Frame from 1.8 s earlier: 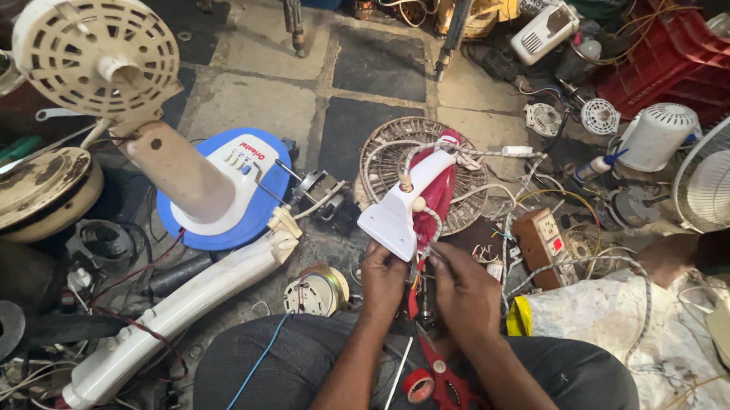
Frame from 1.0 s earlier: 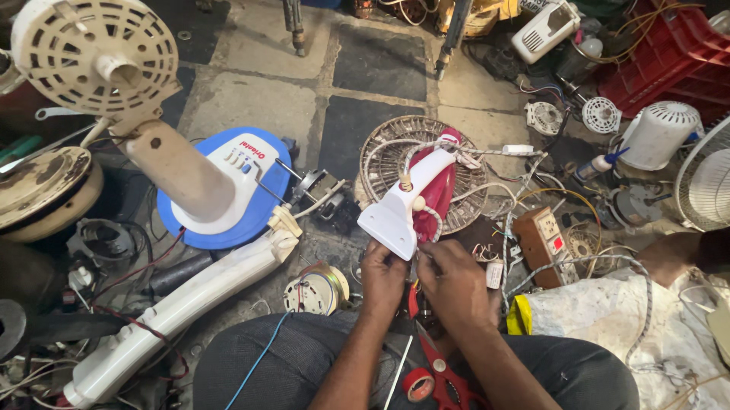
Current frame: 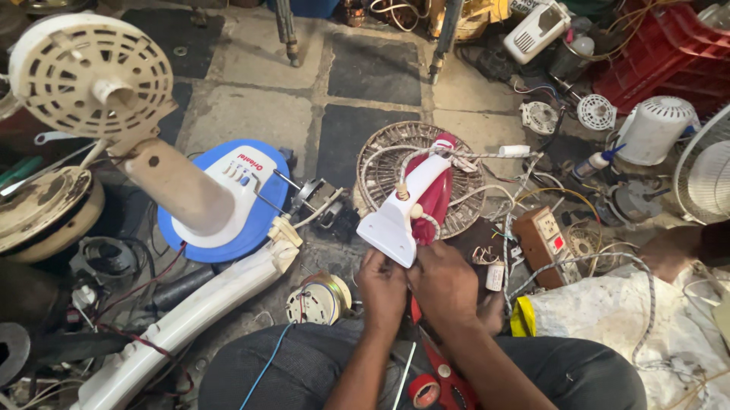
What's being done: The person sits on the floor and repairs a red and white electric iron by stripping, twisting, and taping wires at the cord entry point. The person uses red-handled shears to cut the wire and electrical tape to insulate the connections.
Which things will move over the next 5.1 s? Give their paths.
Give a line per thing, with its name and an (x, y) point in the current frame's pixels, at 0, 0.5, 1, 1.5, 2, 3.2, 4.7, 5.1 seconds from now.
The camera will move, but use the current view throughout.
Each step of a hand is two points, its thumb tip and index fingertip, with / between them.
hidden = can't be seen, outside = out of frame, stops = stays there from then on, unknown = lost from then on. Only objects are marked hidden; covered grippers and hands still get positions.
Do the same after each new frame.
left hand: (402, 259)/(399, 244) (398, 259)/(398, 248) (397, 256)/(398, 244) (399, 257)/(396, 243) (398, 261)/(401, 243) (401, 255)/(400, 239) (404, 255)/(401, 234) (385, 261)/(386, 252)

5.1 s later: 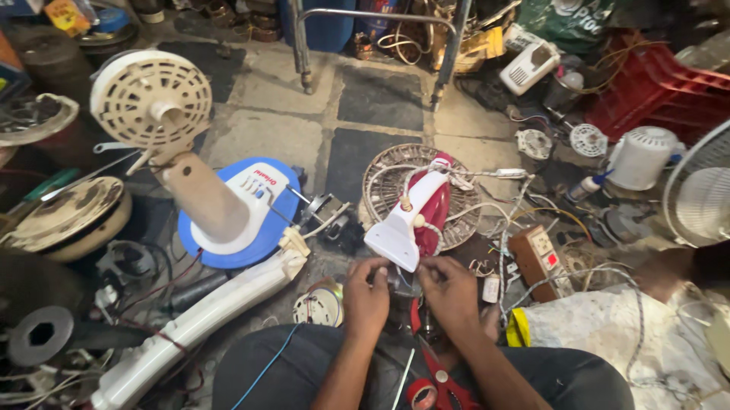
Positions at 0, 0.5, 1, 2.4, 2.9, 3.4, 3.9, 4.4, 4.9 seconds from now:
left hand: (384, 271)/(385, 262) (399, 303)/(404, 277) (404, 296)/(405, 284) (392, 278)/(391, 266) (396, 277)/(391, 267) (397, 276)/(398, 263) (404, 275)/(404, 269) stops
right hand: (421, 270)/(422, 264) (414, 272)/(415, 267) (420, 269)/(419, 263) (405, 276)/(406, 248) (403, 272)/(414, 254) (412, 258)/(416, 251) (415, 278)/(413, 262) (414, 278)/(407, 264) (414, 269)/(417, 261)

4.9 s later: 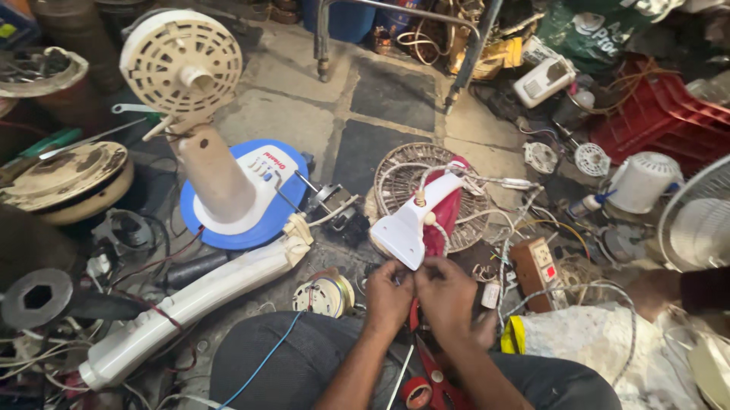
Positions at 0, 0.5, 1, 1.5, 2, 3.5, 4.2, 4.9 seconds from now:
right hand: (422, 267)/(426, 259) (427, 271)/(431, 260) (440, 278)/(440, 261) (435, 280)/(432, 266) (425, 275)/(430, 270) (423, 270)/(419, 269) (427, 271)/(420, 274) (427, 275)/(420, 276)

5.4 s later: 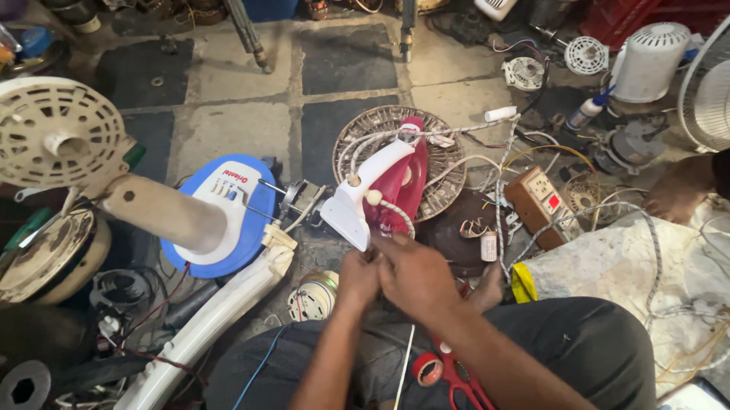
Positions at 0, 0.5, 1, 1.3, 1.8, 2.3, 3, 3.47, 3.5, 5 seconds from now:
right hand: (382, 259)/(372, 236) (408, 258)/(401, 238) (401, 257)/(395, 244) (396, 247)/(402, 243) (414, 248)/(415, 240) (395, 241)/(396, 241) (401, 251)/(387, 237) (394, 236)/(394, 243) (395, 235)/(394, 243) (386, 243)/(391, 238)

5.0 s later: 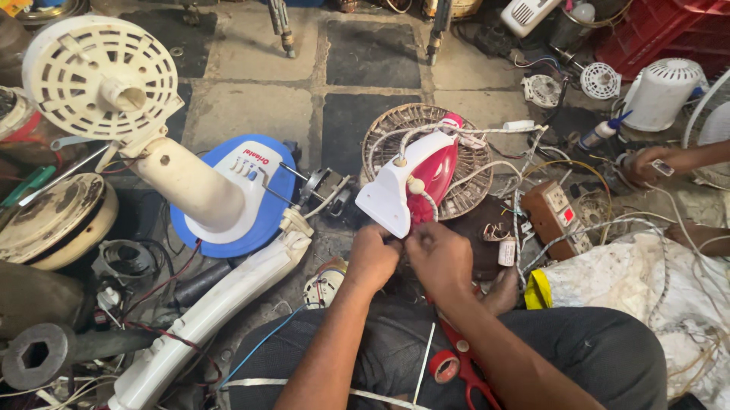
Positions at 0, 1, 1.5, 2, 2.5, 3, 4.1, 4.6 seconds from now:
right hand: (415, 236)/(419, 232) (414, 229)/(415, 237) (419, 245)/(416, 231) (418, 230)/(415, 235) (417, 247)/(416, 236) (416, 234)/(414, 239) (416, 233)/(412, 242) (423, 251)/(415, 234)

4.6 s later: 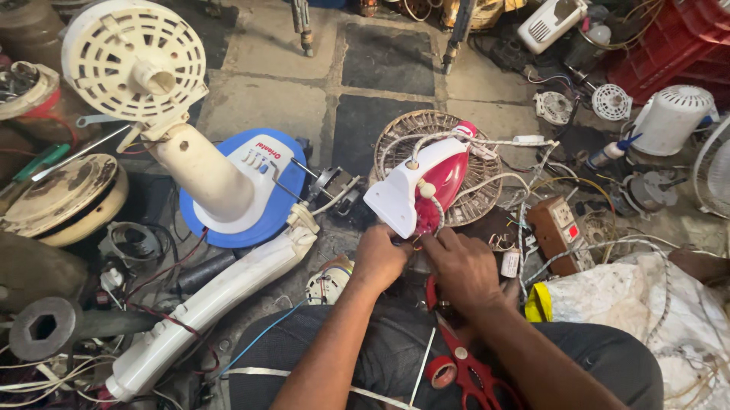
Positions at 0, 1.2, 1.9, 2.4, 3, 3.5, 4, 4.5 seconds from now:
left hand: (414, 243)/(409, 235) (416, 236)/(417, 238) (410, 236)/(405, 233) (416, 236)/(418, 240) (412, 238)/(415, 236) (410, 227)/(413, 235) (418, 227)/(413, 234) (417, 230)/(414, 237)
right hand: (432, 256)/(426, 239) (425, 262)/(422, 246) (443, 280)/(442, 265) (429, 262)/(430, 241) (422, 260)/(428, 243) (423, 255)/(432, 249) (427, 252)/(431, 244) (425, 245)/(431, 241)

